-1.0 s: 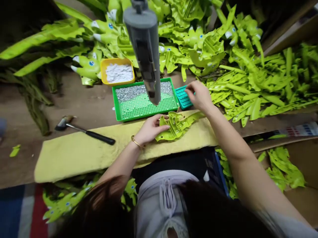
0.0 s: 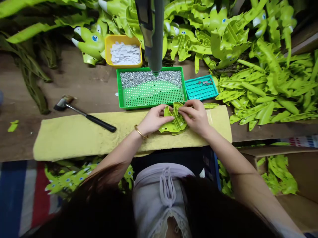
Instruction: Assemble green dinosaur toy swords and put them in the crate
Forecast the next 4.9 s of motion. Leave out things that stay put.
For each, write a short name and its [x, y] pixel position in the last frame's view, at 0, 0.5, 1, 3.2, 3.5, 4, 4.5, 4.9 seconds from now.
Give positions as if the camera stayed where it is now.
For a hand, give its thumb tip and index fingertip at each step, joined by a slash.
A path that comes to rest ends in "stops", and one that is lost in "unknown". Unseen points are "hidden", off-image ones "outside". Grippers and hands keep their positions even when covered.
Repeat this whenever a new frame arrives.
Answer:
green dinosaur shell half, hollow inside: [173, 119] [189, 118] [192, 124] [187, 117] [190, 118] [183, 120] [181, 119] [184, 116]
long olive openwork blade: hidden hidden hidden hidden [136, 129] [136, 120] [134, 121] [139, 110]
left hand: [177, 119]/[173, 111] [181, 122]/[176, 108] [189, 121]/[186, 114] unknown
right hand: [181, 112]/[178, 111] [201, 122]/[202, 120] [201, 133]/[198, 124] [189, 126]/[190, 124] [196, 128]/[193, 125] [187, 121]/[183, 114] [183, 122]/[180, 116] [186, 121]/[184, 113]

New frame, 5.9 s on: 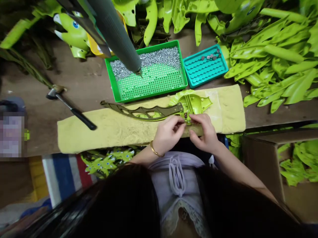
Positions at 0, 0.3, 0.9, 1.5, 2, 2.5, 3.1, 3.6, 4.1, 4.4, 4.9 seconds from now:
green dinosaur shell half, hollow inside: [191, 106] [191, 104] [188, 103] [188, 105] [190, 103] [190, 103] [186, 100] [178, 104] [178, 107] [180, 107] [178, 123]
long olive openwork blade: [142, 111] [140, 112] [137, 113] [138, 113] [138, 112] [138, 113] [133, 111] [123, 111] [126, 114] [128, 114] [119, 118]
green dinosaur shell half with blue eye: hidden hidden hidden hidden hidden hidden hidden hidden hidden [238, 2] [165, 96]
left hand: [185, 125]/[185, 123] [180, 117]/[181, 116] [179, 121]/[179, 116] [181, 125]/[182, 118] [186, 117]/[182, 119] [187, 114]/[182, 118] [182, 114]/[177, 117] [171, 120]/[172, 114] [171, 124]/[173, 115] [171, 126]/[173, 116] [142, 104]/[156, 105]
right hand: [190, 130]/[188, 116] [180, 124]/[181, 114] [184, 119]/[182, 118] [192, 121]/[190, 118] [191, 121]/[191, 120] [189, 121]/[189, 121] [185, 120]/[183, 122] [257, 10]/outside outside outside [181, 107]/[180, 69]

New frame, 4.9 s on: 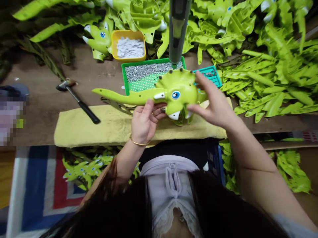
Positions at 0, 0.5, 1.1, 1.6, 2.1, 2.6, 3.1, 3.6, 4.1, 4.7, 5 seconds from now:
green dinosaur shell half, hollow inside: [182, 118] [182, 118] [170, 119] [170, 117] [172, 112] [174, 105] [177, 98] hidden hidden hidden hidden
long olive openwork blade: [122, 108] [122, 108] [122, 108] [127, 99] [127, 94] [125, 90] [98, 99] [123, 88] [133, 84] [143, 80] [138, 85]
green dinosaur shell half with blue eye: [174, 95] [180, 105] [177, 109] [176, 107] [170, 106] [169, 104] [175, 103] [181, 103] [178, 108] [183, 108] [191, 104]
left hand: [156, 97]/[164, 102] [150, 123]/[147, 121] [143, 123]/[142, 122] [144, 107]/[145, 112] [139, 110]/[135, 111] [159, 125]/[150, 110] [155, 110]/[154, 100] [146, 114]/[155, 101] [164, 110]/[171, 91] [187, 108]/[183, 96] [193, 113]/[191, 94]
right hand: [186, 104]/[187, 75] [189, 115]/[187, 93] [186, 117]/[183, 100] [185, 118]/[183, 99] [190, 98]/[189, 110] [189, 96]/[188, 111] [196, 105]/[192, 94] [168, 97]/[167, 85] [303, 3]/[303, 8] outside [234, 81]/[237, 79]

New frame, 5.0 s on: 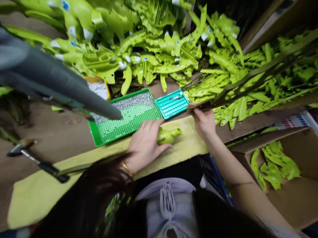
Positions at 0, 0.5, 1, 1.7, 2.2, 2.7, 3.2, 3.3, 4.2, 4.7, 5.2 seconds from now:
long olive openwork blade: [82, 168] [90, 167] [90, 167] [74, 175] [61, 181] [59, 180] hidden hidden hidden hidden [110, 165]
green dinosaur shell half with blue eye: [165, 136] [168, 139] [165, 135] [160, 133] [153, 145] [155, 144] [156, 135] [159, 135] [166, 142] [156, 152] [153, 139]
long olive openwork blade: [258, 73] [244, 105] [223, 91] [202, 83] [197, 97] [198, 103] [196, 77] [204, 75] [225, 86] [195, 93] [201, 96]
small olive cover piece: hidden hidden hidden hidden hidden hidden [204, 107] [189, 115] [188, 130] [177, 127] [182, 123]
left hand: [169, 144]/[162, 127] [173, 147]/[166, 132] [174, 143]/[166, 128] [174, 134]/[169, 124] [164, 148]/[162, 135] [163, 150]/[162, 135] [171, 132]/[167, 121] [175, 131]/[171, 119] [179, 151]/[174, 125] [183, 133]/[173, 130] [185, 127]/[182, 122]
right hand: [197, 107]/[199, 104] [184, 129]/[175, 130] [171, 140]/[168, 131] [223, 84]/[220, 81] [172, 84]/[170, 79] [159, 85]/[157, 81] [203, 111]/[210, 104] [187, 123]/[195, 117] [172, 137]/[174, 135] [207, 109]/[202, 110] [221, 108]/[218, 101]

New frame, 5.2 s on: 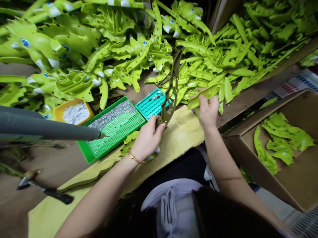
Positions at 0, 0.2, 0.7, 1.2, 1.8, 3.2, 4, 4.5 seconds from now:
long olive openwork blade: [89, 180] [91, 185] [89, 186] [78, 185] [65, 188] [72, 186] [70, 186] [77, 184]
green dinosaur shell half with blue eye: [133, 144] [138, 148] [143, 155] [133, 158] [132, 157] [134, 165] [134, 165] [124, 162]
long olive openwork blade: [172, 88] [176, 91] [173, 97] [168, 99] [161, 97] [167, 126] [174, 114] [172, 109]
small olive cover piece: [162, 120] [167, 121] [167, 125] [160, 125] [152, 125] [152, 148] [153, 148] hidden
short green curved cover strip: [204, 97] [181, 117] [175, 109] [167, 110] [162, 106] [166, 129] hidden hidden
short green curved cover strip: hidden hidden hidden hidden hidden [181, 123] [167, 135] [167, 125]
left hand: [164, 124]/[163, 120] [169, 125]/[166, 116] [167, 127]/[164, 110] [161, 128]/[159, 110] [156, 128]/[159, 118] [163, 128]/[166, 134] [167, 141]/[167, 138] [166, 142]/[163, 135]
right hand: [198, 94]/[196, 88] [188, 103]/[178, 101] [182, 98]/[164, 101] [167, 109]/[161, 108] [175, 89]/[175, 92] [172, 116]/[172, 109] [165, 140]/[155, 133] [162, 134]/[166, 129]

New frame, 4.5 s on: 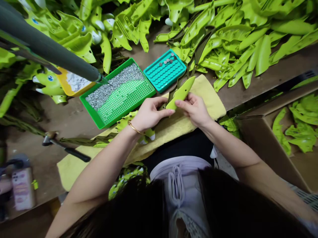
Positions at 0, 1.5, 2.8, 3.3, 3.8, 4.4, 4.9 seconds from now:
long olive openwork blade: [87, 141] hidden [46, 155] [49, 155] [54, 153] [49, 154] [50, 154]
green dinosaur shell half with blue eye: [133, 128] [140, 136] [107, 142] [110, 141] [106, 142] stops
long olive openwork blade: [190, 71] [187, 75] [145, 116] [143, 119] [152, 108] [149, 112] [142, 117]
short green curved cover strip: [181, 93] [173, 106] [148, 123] [147, 124] [153, 119] [153, 118] [144, 123]
grey electric screwdriver: [47, 48] [47, 48] [35, 53] [45, 70] [123, 102] [80, 87] [65, 55]
left hand: [178, 112]/[174, 107] [173, 117]/[167, 113] [144, 133]/[142, 121] [144, 133]/[140, 123] [145, 132]/[140, 122] [145, 132]/[141, 123] [137, 134]/[135, 126]
right hand: [176, 101]/[178, 99] [182, 84]/[187, 99] [58, 89]/[59, 76] [62, 84]/[72, 78] [143, 95]/[137, 81] [108, 81]/[103, 58] [78, 69]/[85, 59]

